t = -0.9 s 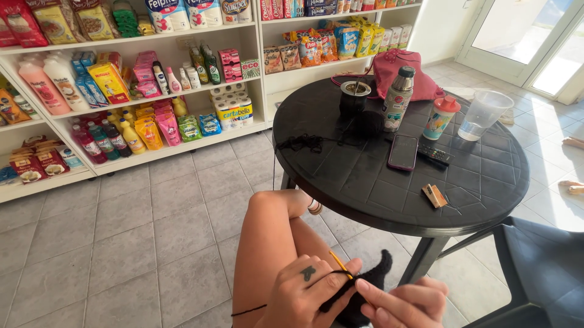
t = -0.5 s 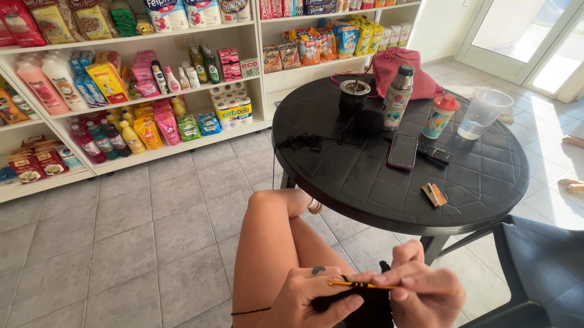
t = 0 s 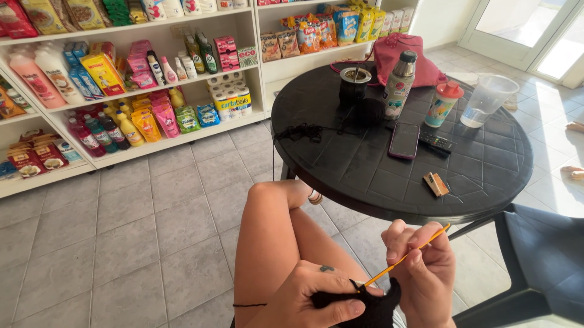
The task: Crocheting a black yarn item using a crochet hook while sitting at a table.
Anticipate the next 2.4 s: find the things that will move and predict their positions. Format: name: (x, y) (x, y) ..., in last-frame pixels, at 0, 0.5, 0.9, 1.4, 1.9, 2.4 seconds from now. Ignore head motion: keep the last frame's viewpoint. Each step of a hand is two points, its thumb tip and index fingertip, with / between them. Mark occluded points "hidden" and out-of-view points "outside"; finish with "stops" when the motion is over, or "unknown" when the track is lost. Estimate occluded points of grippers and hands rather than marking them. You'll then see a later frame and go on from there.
orange crochet hook: (406, 257) (383, 254) (377, 262) (370, 264) (369, 259) (365, 249)
black crocheted piece: (365, 307) (365, 313) (364, 296) (363, 296) (358, 293) (355, 290)
left hand: (363, 305)/(380, 292) (362, 305)/(362, 306) (359, 283)/(353, 284) (358, 283)/(340, 289) (323, 287)/(328, 283) (308, 284)/(318, 289)
right hand: (413, 251)/(414, 252) (389, 240)/(395, 245) (386, 259)/(384, 260) (378, 260)/(372, 265) (373, 253)/(375, 253) (367, 242)/(372, 246)

